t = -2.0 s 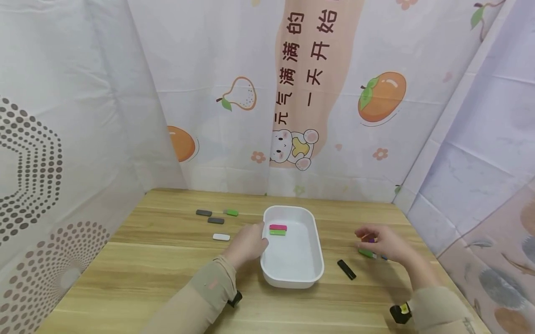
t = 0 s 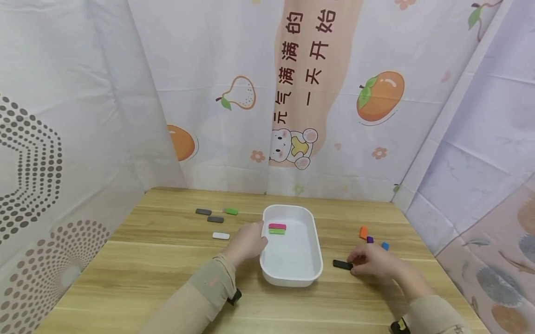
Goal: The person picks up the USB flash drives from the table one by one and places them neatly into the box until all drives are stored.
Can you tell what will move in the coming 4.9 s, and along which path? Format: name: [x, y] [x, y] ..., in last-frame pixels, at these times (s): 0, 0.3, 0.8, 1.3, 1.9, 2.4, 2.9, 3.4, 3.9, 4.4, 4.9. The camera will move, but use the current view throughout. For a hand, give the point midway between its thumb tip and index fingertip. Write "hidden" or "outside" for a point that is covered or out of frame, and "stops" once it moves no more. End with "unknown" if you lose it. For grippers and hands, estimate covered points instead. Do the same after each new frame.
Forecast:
black USB flash drive: [344, 265] [343, 265] [342, 263] [342, 254] [345, 241] [343, 232] [333, 225] [324, 220] [313, 215] [304, 211] [297, 210]
right hand: [350, 271] [348, 270] [347, 269] [349, 260] [350, 247] [349, 238] [338, 230] [328, 225] [317, 220] [308, 216] [301, 216]

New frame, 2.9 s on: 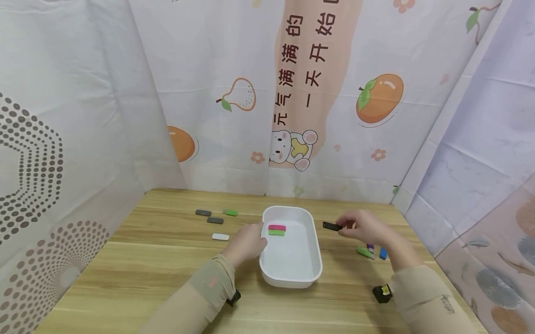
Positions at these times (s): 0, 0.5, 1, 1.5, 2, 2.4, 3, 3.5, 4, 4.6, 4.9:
black USB flash drive: [333, 226] [323, 221] [312, 216] [304, 212] [297, 212] [292, 217] [282, 224] [279, 227] [299, 232] stops
right hand: [337, 231] [327, 226] [317, 221] [308, 217] [301, 217] [295, 222] [285, 228] [284, 230] [286, 233] [299, 232] [298, 233]

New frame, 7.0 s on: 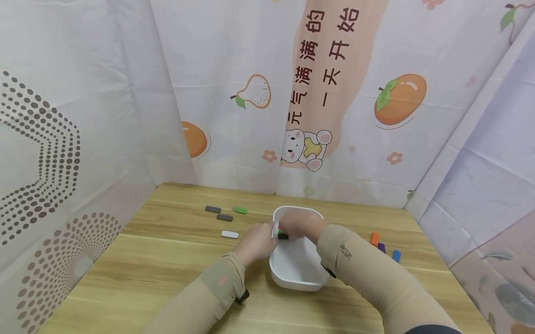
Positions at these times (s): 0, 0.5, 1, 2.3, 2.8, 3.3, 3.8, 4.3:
right hand: [290, 238] [288, 237] [292, 238] [339, 195] [368, 204] [378, 220] [381, 232] [385, 242]

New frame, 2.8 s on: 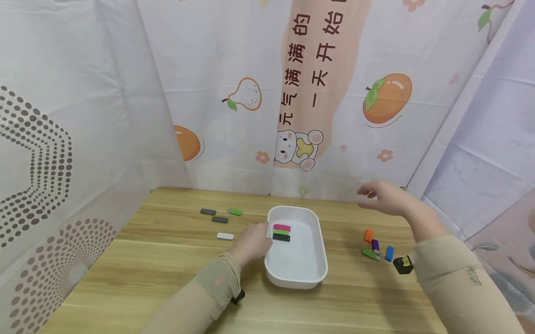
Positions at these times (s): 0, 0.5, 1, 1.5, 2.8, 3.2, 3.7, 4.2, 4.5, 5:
green USB flash drive: [369, 253] [369, 253] [369, 253] [369, 253] [370, 254] [370, 254] [370, 254] [368, 254] [367, 254] [361, 240]
right hand: [358, 201] [370, 217] [372, 228] [377, 239] [380, 262] [381, 263] [379, 264] [379, 265] [379, 263] [370, 250]

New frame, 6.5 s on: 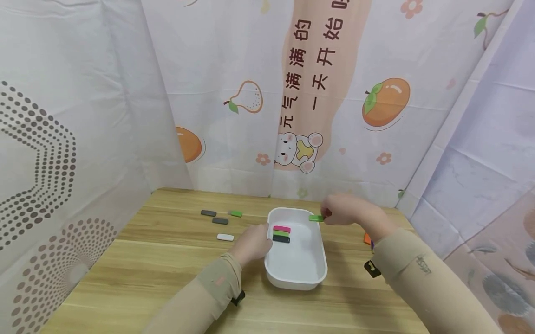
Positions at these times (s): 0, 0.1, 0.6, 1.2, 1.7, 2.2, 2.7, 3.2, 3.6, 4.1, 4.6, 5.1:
green USB flash drive: [317, 218] [313, 218] [301, 223] [290, 238] [286, 242] [284, 242] [281, 242] stops
right hand: [327, 223] [324, 222] [311, 226] [299, 239] [296, 243] [293, 241] [291, 243] [287, 241] [287, 243] [288, 238] [296, 222] [316, 198]

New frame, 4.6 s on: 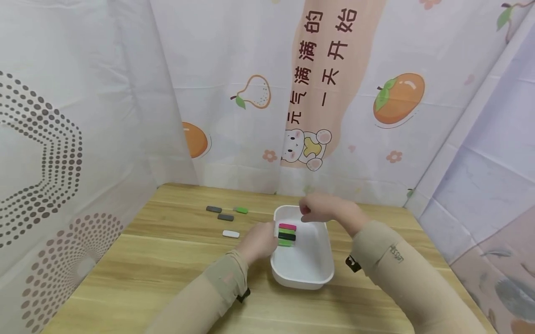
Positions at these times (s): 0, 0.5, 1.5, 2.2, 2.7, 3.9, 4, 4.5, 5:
right hand: [303, 221] [324, 197] [373, 202] [391, 208] [404, 220] [403, 248] [402, 252] [399, 263] [398, 262]

